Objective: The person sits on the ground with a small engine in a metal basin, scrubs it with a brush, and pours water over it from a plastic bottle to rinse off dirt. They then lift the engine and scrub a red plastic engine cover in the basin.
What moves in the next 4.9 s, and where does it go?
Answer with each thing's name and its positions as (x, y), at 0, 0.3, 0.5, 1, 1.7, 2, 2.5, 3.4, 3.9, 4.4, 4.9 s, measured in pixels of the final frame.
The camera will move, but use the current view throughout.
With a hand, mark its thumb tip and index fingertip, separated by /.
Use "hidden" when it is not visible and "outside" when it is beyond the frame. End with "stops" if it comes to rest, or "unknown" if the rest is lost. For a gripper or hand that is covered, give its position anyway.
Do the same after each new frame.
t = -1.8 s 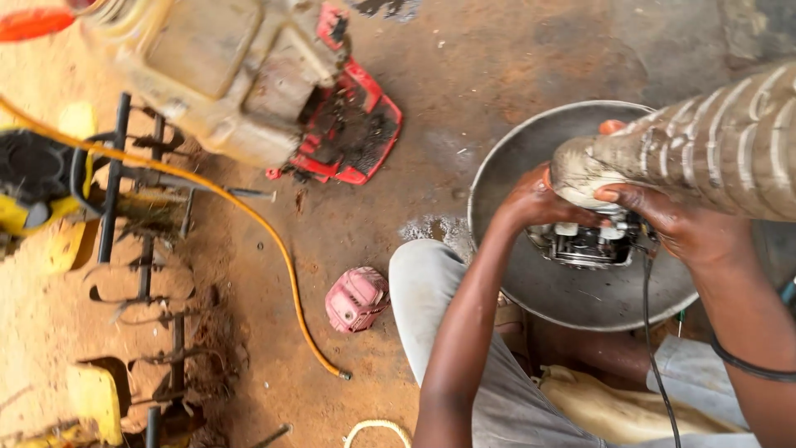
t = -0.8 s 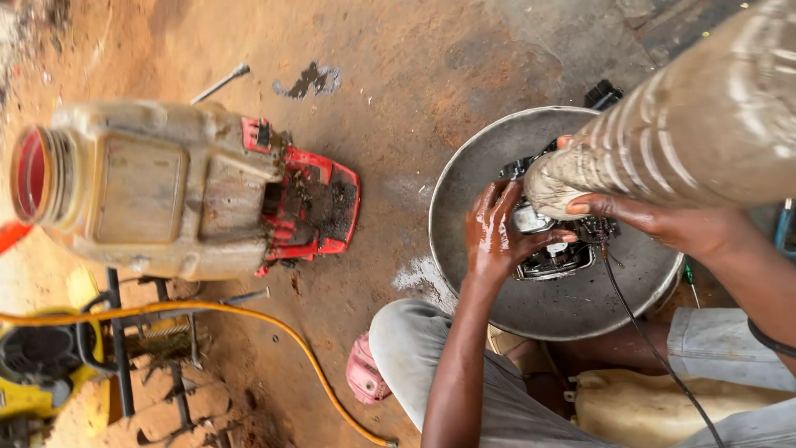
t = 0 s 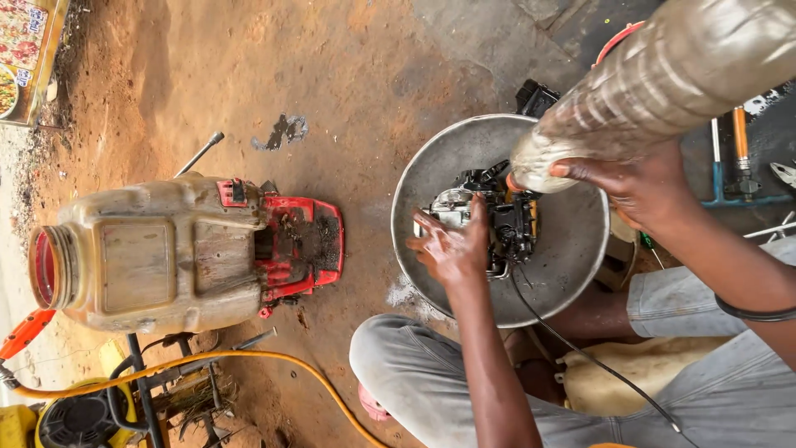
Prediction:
clear plastic bottle with orange cap: (653, 87) (665, 92) (664, 105) (638, 170) (640, 94) (725, 138) (715, 197) (665, 236) stops
small engine with yellow fuel tank: (488, 221) (487, 215) (505, 214) (493, 221) (486, 219) (478, 222) (469, 219) (459, 214) stops
small paintbrush: hidden hidden hidden hidden hidden hidden hidden hidden hidden (532, 170) (444, 255)
left hand: (477, 191)/(421, 198) (488, 196)/(439, 178) (486, 214)/(459, 175) (492, 221)/(470, 185) (466, 224)/(450, 188) (462, 226)/(445, 192) (447, 228)/(432, 199) (432, 226)/(416, 203) (436, 225)/(416, 203) stops
right hand: (584, 155)/(596, 103) (577, 167)/(598, 112) (586, 165)/(604, 113) (569, 218)/(557, 168) (610, 112)/(607, 101) (717, 167)/(738, 129) (672, 184)/(674, 156) (545, 234)/(535, 214) (552, 241)/(535, 186) (543, 173)/(543, 161) (475, 261)/(458, 249)

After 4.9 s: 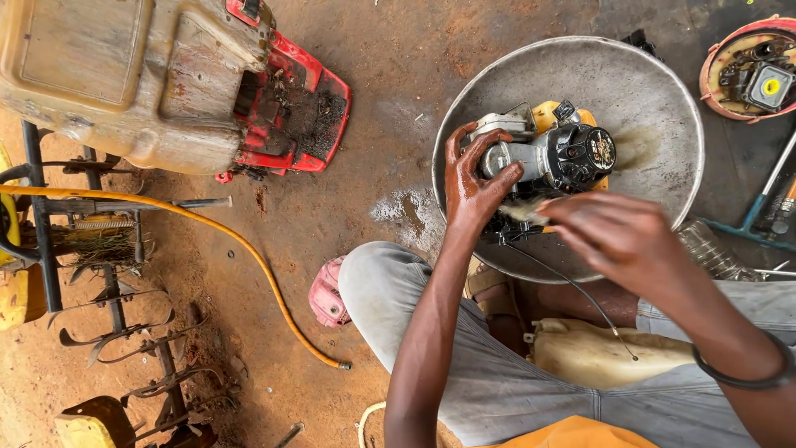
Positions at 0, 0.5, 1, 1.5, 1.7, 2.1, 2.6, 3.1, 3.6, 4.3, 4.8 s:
small paintbrush: (529, 210) (533, 206) (542, 206) (536, 209) (533, 206) (546, 208) (541, 201) (533, 210) (531, 212) (551, 202) (536, 216)
right hand: (565, 228)/(554, 210) (558, 224)/(541, 206) (575, 218)/(546, 200) (578, 221)/(543, 194) (569, 218)/(539, 190) (575, 206)/(538, 194) (582, 211)/(549, 196) (579, 211)/(541, 193) (579, 217)/(541, 196) (579, 216)/(554, 188) (581, 216)/(546, 202)

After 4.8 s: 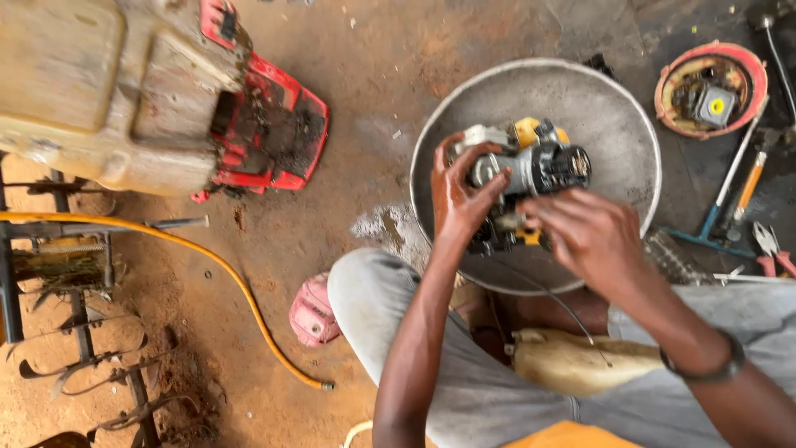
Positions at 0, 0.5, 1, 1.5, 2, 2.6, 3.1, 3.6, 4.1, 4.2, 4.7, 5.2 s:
small paintbrush: (512, 220) (516, 215) (488, 220) (492, 211) (539, 197) (511, 215) (513, 210) (522, 217) (518, 224) (513, 222) stops
right hand: (554, 219)/(521, 207) (548, 216)/(520, 204) (524, 227)/(492, 224) (529, 224)/(493, 215) (575, 216)/(541, 198) (557, 222)/(530, 201) (561, 214)/(522, 199) (553, 221)/(517, 201) (572, 223)/(545, 210) (555, 227)/(526, 211) (548, 224)/(513, 212) (544, 233)/(516, 219)

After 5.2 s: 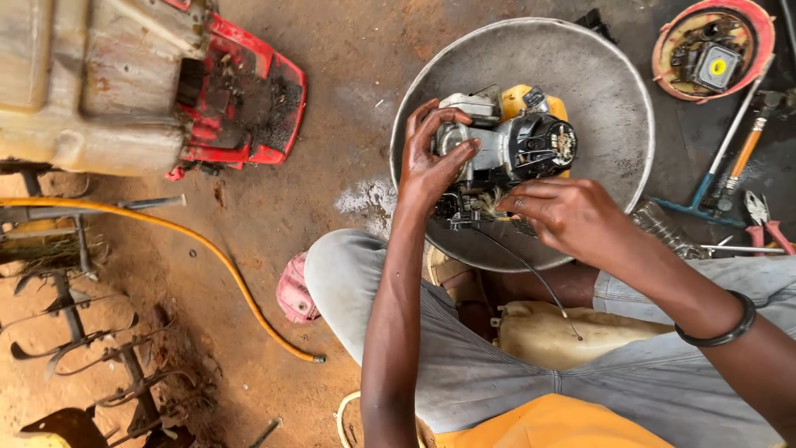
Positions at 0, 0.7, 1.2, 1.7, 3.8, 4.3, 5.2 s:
clear plastic bottle with orange cap: (668, 231) (668, 231) (658, 221) (687, 91) (731, 174) (738, 201) (738, 201)
small engine with yellow fuel tank: (506, 154) (508, 157) (496, 160) (496, 164) (494, 162) (501, 158) (452, 82)
left hand: (479, 149)/(464, 126) (483, 152)/(438, 100) (472, 157)/(432, 104) (474, 153)/(433, 107) (476, 157)/(421, 110) (474, 153)/(417, 123) (372, 157)/(375, 102)
right hand: (532, 218)/(502, 206) (677, 133)/(666, 121) (644, 253)/(664, 206) (714, 196)/(739, 136) (747, 154)/(779, 160) (565, 106)/(549, 118) (472, 197)/(445, 39)

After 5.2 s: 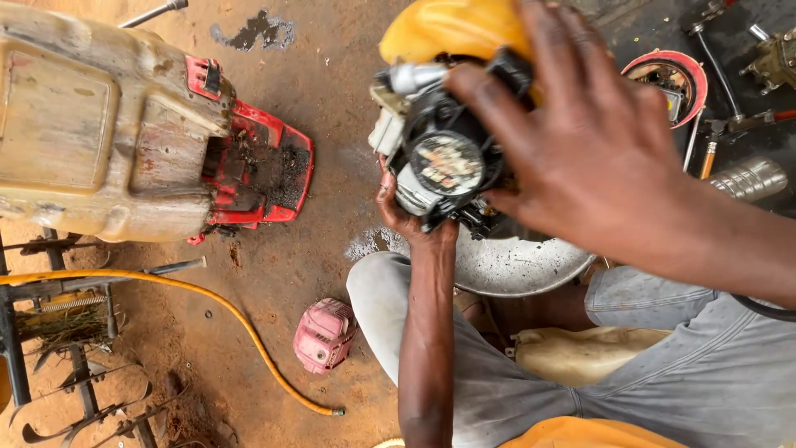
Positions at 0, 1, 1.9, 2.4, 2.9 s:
small engine with yellow fuel tank: (463, 112) (478, 121) (507, 134) (525, 135) (534, 149)
left hand: (394, 181)/(391, 136) (405, 177)/(431, 148) (411, 174)/(421, 134) (433, 166)/(445, 135) (448, 164)/(468, 140)
right hand: (489, 200)/(465, 74) (483, 155)/(509, 20) (510, 167)/outside (521, 183)/outside (512, 36)/outside

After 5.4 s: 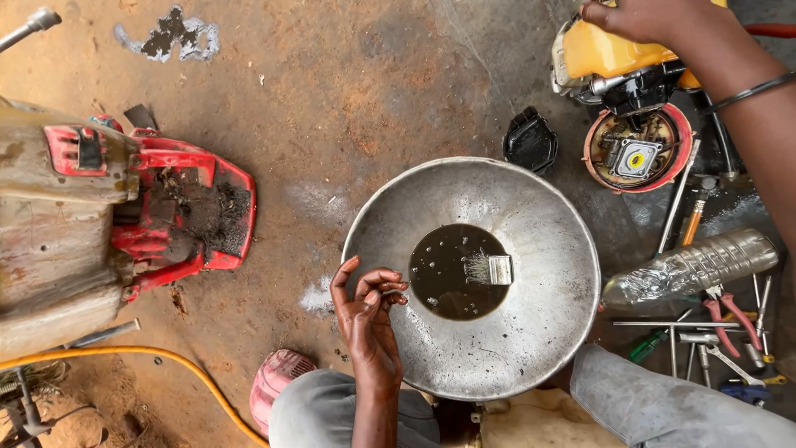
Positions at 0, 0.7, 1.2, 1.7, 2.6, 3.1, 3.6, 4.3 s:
small engine with yellow fuel tank: (628, 56) (627, 62) (618, 52) (611, 38) (642, 74) (621, 73) (617, 74) (597, 97)
left hand: (370, 296)/(353, 258) (398, 288)/(380, 259) (381, 296)/(368, 270) (373, 308)/(361, 282) (386, 306)/(380, 287) (393, 303)/(385, 281) (399, 300)/(392, 280) (401, 304)/(393, 283)
right hand: (586, 12)/(606, 5) (573, 66)/(606, 32) (583, 62)/(623, 10) (579, 43)/outside (658, 116)/(633, 29) (657, 133)/(640, 92) (615, 121)/(622, 51) (610, 172)/(560, 117)

